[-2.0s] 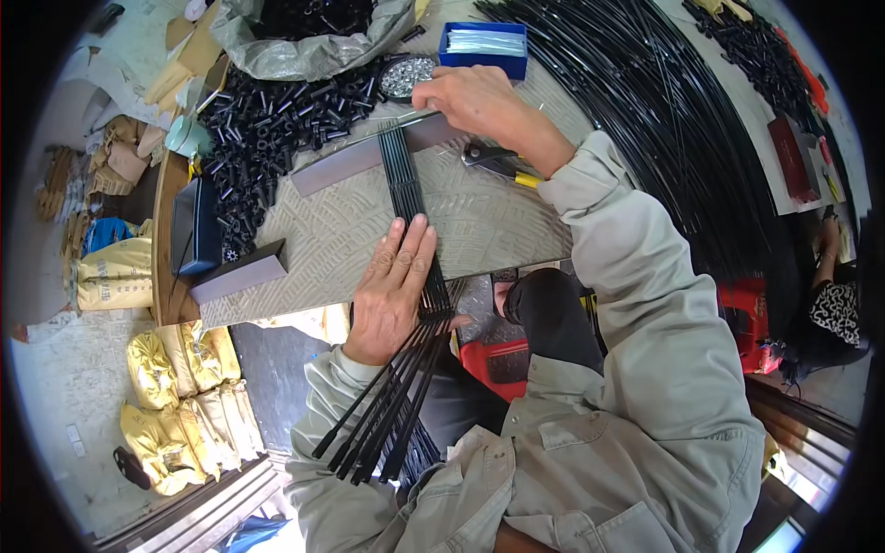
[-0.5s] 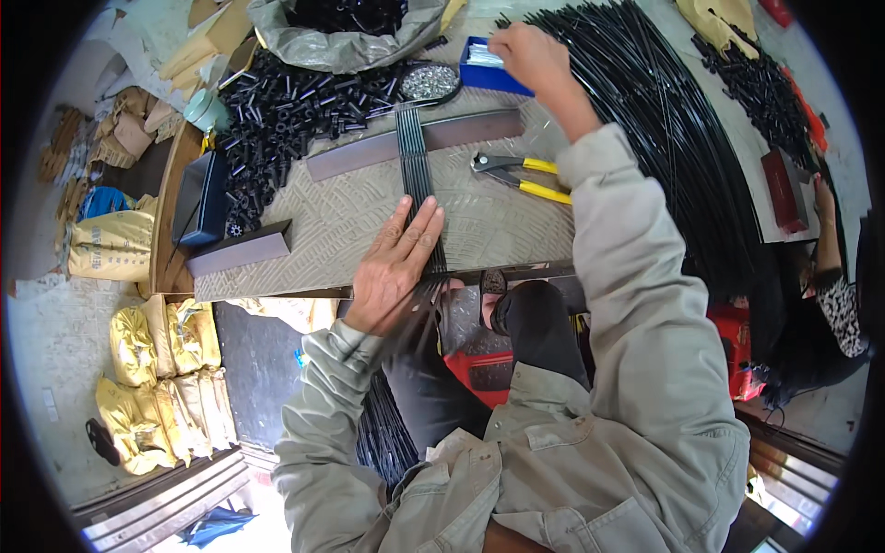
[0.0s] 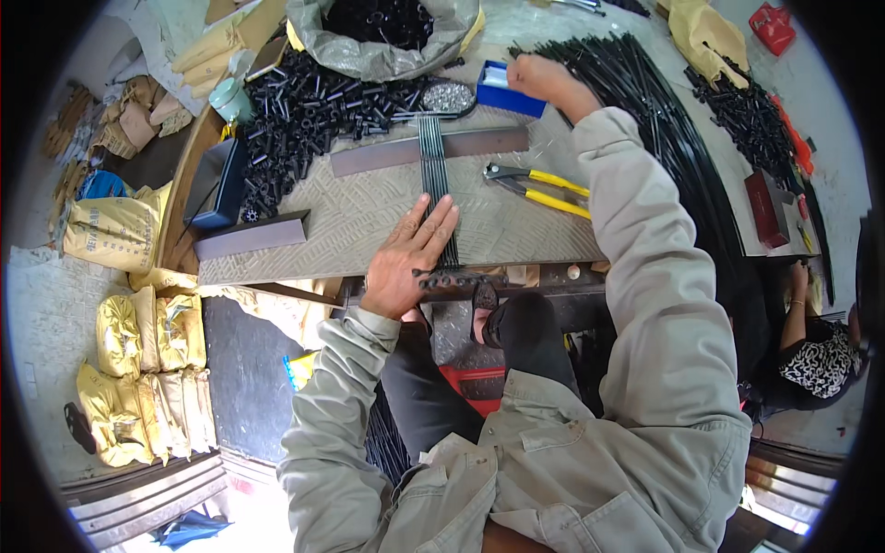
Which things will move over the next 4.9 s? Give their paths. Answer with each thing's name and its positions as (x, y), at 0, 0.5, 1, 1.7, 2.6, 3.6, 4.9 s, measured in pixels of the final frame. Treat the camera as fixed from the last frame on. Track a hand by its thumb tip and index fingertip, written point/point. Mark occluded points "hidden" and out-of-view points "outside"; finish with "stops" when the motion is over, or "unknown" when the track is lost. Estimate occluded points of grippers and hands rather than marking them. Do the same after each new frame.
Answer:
bundle of black umbrella ribs: (442, 238) (440, 229) (453, 299) (448, 300) (448, 289) (466, 285) (456, 287)
thin silver wire: (423, 115) (425, 118) (444, 172) hidden hidden hidden hidden
thin silver wire: hidden hidden (491, 239) (476, 241) (468, 248) (460, 282) hidden
left hand: (457, 270)/(456, 208) (462, 279)/(460, 206) (471, 256)/(488, 213) (475, 252)/(492, 210) (459, 265)/(475, 221) (472, 310)/(467, 243) (460, 287)/(451, 226)
right hand: (519, 81)/(516, 80) (528, 99)/(515, 87) (529, 247)/(515, 230) (542, 245)/(507, 241) (517, 237)/(511, 232) (507, 281)/(488, 267) (469, 288)/(455, 269)

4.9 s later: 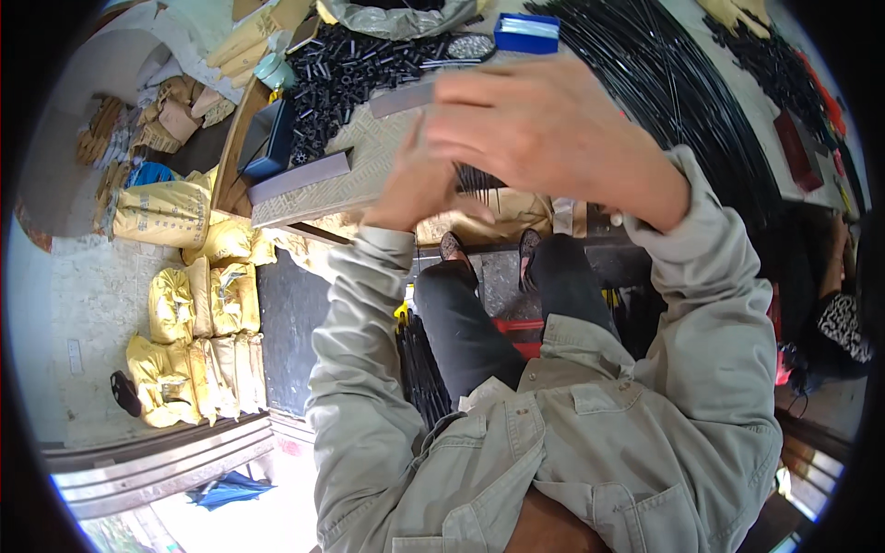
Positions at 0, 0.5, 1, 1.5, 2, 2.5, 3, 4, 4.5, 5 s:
bundle of black umbrella ribs: (473, 177) (636, 308) (487, 238) (524, 279) (505, 307) (510, 327) (507, 289) (503, 304) (493, 298) (511, 336)
long black plastic umbrella runner: hidden hidden hidden hidden hidden hidden hidden (386, 103) (439, 133) (512, 183)
left hand: (486, 195)/(474, 141) (546, 255)/(532, 228) (498, 280)/(495, 261) (539, 347)/(531, 336) (454, 304)/(473, 298) (495, 273)/(508, 269) (487, 246)/(501, 248) (491, 248)/(505, 254) (489, 248)/(500, 252) (485, 254)/(499, 257)
right hand: (469, 146)/(452, 125) (784, 435)/(792, 416) (532, 343)/(525, 337) (529, 329)/(520, 322) (522, 355)/(505, 348) (444, 241)/(420, 271) (442, 4)/outside (375, 115)/(367, 114) (362, 93)/(350, 85) (487, 210)/(469, 192)

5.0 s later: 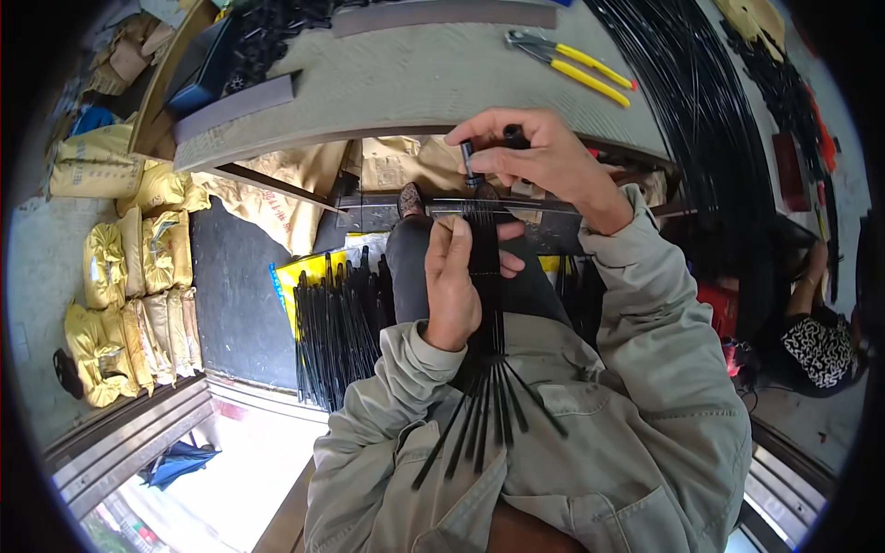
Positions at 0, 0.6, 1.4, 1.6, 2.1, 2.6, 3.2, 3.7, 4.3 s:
bundle of black umbrella ribs: (487, 325) (515, 344) (523, 351) (523, 352) (517, 345) (516, 346) (503, 346) stops
long black plastic umbrella runner: (514, 135) (544, 165) (516, 171) (513, 174) (504, 179) (506, 186) (548, 253) (532, 258) (523, 281)
short black plastic notched hub: (470, 163) (507, 193) (500, 223) (498, 224) (495, 232) (497, 240) (461, 217) (456, 229) (447, 241)
thin silver wire: (477, 214) (521, 230) (535, 253) (533, 253) (527, 240) (525, 237) (500, 217) (492, 227) (486, 242)
thin silver wire: hidden (522, 241) (531, 262) (530, 264) (524, 251) (522, 247) (496, 228) (489, 239) (484, 252)
left hand: (463, 220)/(477, 225) (503, 260)/(495, 242) (511, 279)/(489, 236) (510, 280)/(486, 236) (502, 269)/(481, 239) (503, 266)/(480, 239) (476, 257)/(459, 232) (471, 263)/(447, 241) (454, 271)/(441, 245)
right hand: (477, 165)/(453, 139) (505, 192)/(494, 181) (480, 209)/(501, 200) (473, 209)/(502, 202) (459, 218)/(507, 203) (461, 225)/(516, 205) (533, 218)/(508, 208) (494, 257)/(485, 248) (480, 279)/(477, 272)

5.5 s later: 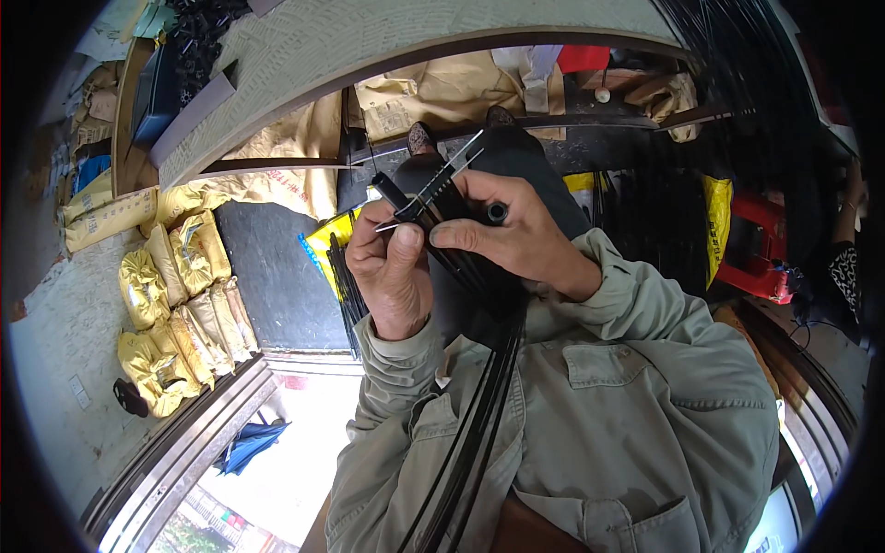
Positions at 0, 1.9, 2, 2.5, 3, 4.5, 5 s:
bundle of black umbrella ribs: (501, 311) (482, 332) (481, 332) (479, 331) (477, 322) (321, 303) (321, 310)
long black plastic umbrella runner: (496, 213) (412, 159) (404, 164) (401, 165) (383, 163) (298, 256) (287, 275)
thin silver wire: (434, 195) (461, 203) (458, 202) (436, 202) (439, 195) (394, 261) (342, 273)
left hand: (411, 234)/(398, 205) (457, 221)/(446, 189) (455, 218)/(443, 187) (440, 213)/(431, 175) (405, 233)/(405, 198) (352, 291)/(309, 258) (322, 305)/(311, 280)
right hand: (438, 243)/(433, 219) (421, 190)/(347, 119) (425, 191)/(339, 121) (418, 188)/(336, 133) (426, 233)/(455, 122) (379, 278)/(386, 253) (362, 287)/(359, 269)

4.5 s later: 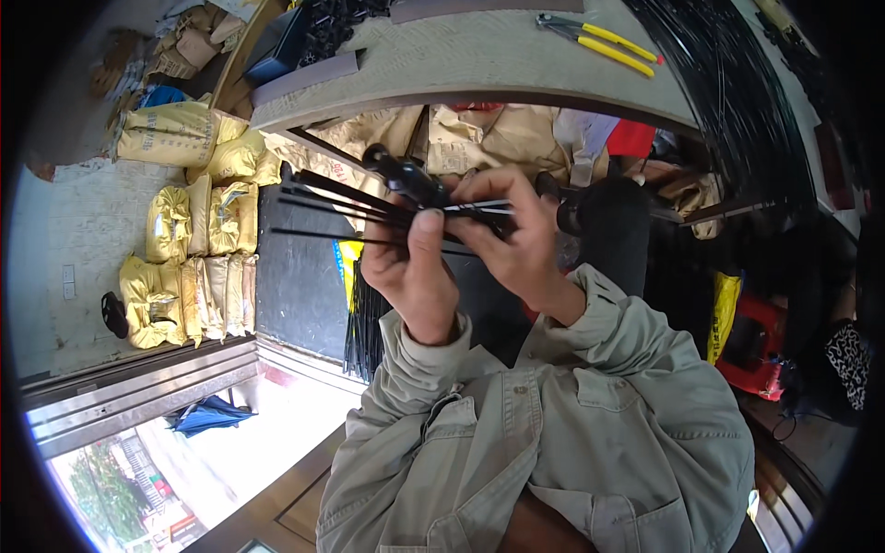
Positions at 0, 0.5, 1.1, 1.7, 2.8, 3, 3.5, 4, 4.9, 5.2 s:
bundle of black umbrella ribs: (401, 221) (382, 245) (380, 250) (385, 251) (395, 267) (402, 248) (452, 204) (488, 252) (496, 265) (493, 308)
yellow-handled pliers: (600, 40) (600, 40) (600, 40) (600, 40) (600, 40) (600, 40) (593, 34) (627, 201) (588, 260) (597, 310)
long black plastic umbrella runner: (404, 176) (371, 203) (367, 211) (375, 220) (388, 252) (403, 241) (470, 190) (504, 241) (515, 253) (521, 295)
thin silver wire: (470, 207) (413, 221) (422, 222) (430, 237) (437, 245) (457, 234) (501, 209) (524, 258) hidden hidden
left hand: (435, 213)/(408, 184) (390, 236)/(385, 217) (388, 237)/(387, 215) (386, 245)/(404, 221) (414, 267)/(433, 240) (456, 237)/(445, 226) (499, 220)/(492, 204) (522, 249)/(511, 242) (525, 271)/(511, 237) (531, 335)/(555, 274)
right hand: (453, 218)/(462, 205) (422, 240)/(424, 226) (425, 250)/(431, 235) (431, 256)/(436, 241) (445, 265)/(448, 232) (456, 243)/(447, 218) (600, 49)/(616, 40) (633, 203)/(626, 197) (621, 257)/(611, 243) (646, 358)/(603, 320)

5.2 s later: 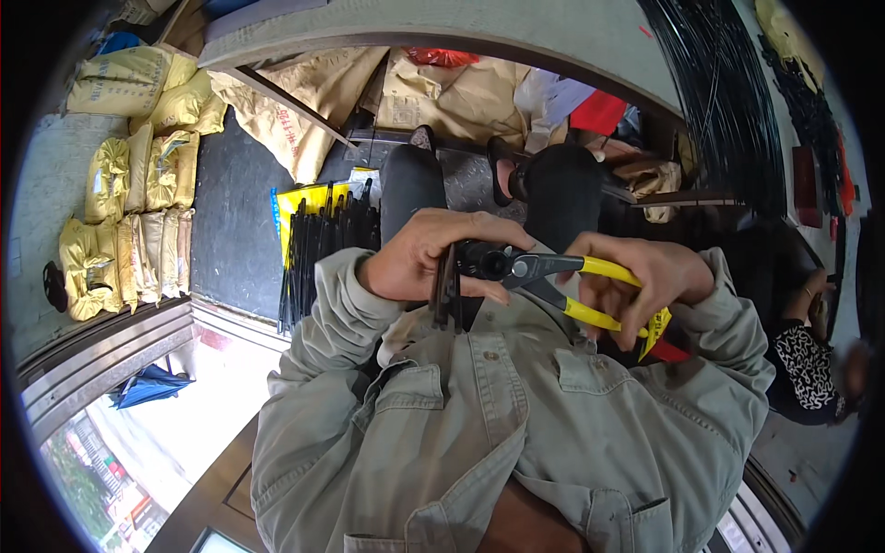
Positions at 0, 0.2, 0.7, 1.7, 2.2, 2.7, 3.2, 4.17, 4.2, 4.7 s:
bundle of black umbrella ribs: (454, 274) (444, 259) (452, 279) (384, 222) (350, 241) (363, 236) (334, 234) (343, 278) (342, 281) (362, 246)
yellow-handled pliers: (570, 283) (558, 251) (570, 287) (533, 168) (513, 117) (480, 105) (551, 157) (522, 257) (524, 261) (530, 250)
long black plastic umbrella runner: (487, 261) (464, 244) (492, 272) (404, 200) (362, 221) (383, 223) (350, 216) (367, 263) (370, 271) (398, 231)
thin silver wire: hidden hidden hidden (449, 199) (425, 213) (437, 213) (423, 206) hidden hidden hidden
left hand: (494, 306)/(528, 241) (499, 292)/(514, 222) (497, 301)/(521, 229) (467, 266)/(444, 142) (441, 224)/(399, 134) (440, 227)/(416, 134) (422, 214)/(394, 132) (441, 276)/(447, 182) (440, 286)/(453, 195) (463, 286)/(473, 214)
right hand: (618, 337)/(572, 294) (592, 273)/(588, 217) (614, 324)/(581, 263) (493, 231)/(488, 210) (430, 237)/(441, 169) (464, 211)/(452, 190) (534, 148)/(525, 124) (547, 299)/(521, 242) (551, 304)/(524, 245) (589, 318)/(542, 259)

